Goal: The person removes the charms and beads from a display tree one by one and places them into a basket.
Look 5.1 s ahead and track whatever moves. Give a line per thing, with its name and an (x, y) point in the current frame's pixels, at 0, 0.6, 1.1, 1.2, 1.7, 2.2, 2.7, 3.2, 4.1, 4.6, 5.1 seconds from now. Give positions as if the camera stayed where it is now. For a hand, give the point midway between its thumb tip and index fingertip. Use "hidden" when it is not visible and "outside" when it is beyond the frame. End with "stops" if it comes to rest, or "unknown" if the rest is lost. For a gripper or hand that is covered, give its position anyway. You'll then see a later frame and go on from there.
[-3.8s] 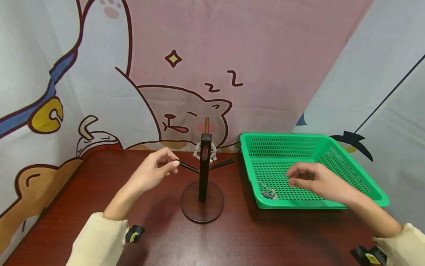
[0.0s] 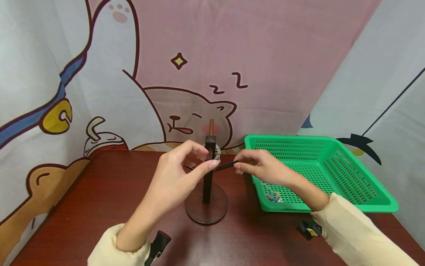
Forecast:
dark wooden display tree: (208, 177) (208, 178) (206, 178) (206, 178) (202, 177) (199, 177) stops
pale beaded bracelet: (216, 153) (217, 154) (217, 156) (217, 157) (211, 159) (207, 157) (205, 156) (205, 156) (206, 156) (207, 155) (210, 154)
left hand: (217, 161) (211, 158) (198, 155) (194, 154) (181, 142) (172, 136) stops
right hand: (239, 167) (240, 171) (243, 176) (243, 177) (243, 178) (238, 176) (229, 171) (216, 165) (210, 162) (214, 161) (221, 160)

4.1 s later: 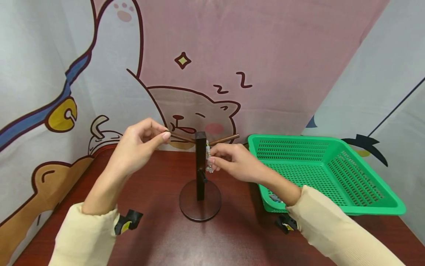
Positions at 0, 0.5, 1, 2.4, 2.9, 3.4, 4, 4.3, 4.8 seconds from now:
pale beaded bracelet: (209, 156) (210, 155) (214, 154) (226, 150) (232, 148) (238, 147) (244, 154) (246, 156) (253, 159)
right hand: (213, 162) (218, 161) (224, 160) (239, 158) (245, 157) (251, 155) (255, 154) (256, 155) (265, 158)

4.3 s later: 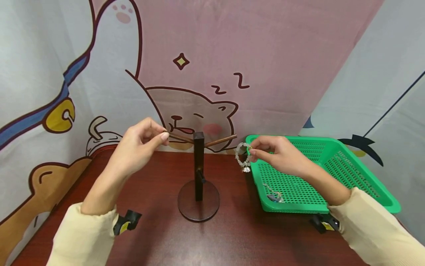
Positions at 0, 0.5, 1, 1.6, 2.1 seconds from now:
pale beaded bracelet: (244, 156) (251, 159) (267, 167) (289, 187) hidden
right hand: (254, 154) (262, 157) (281, 165) (302, 184) unknown

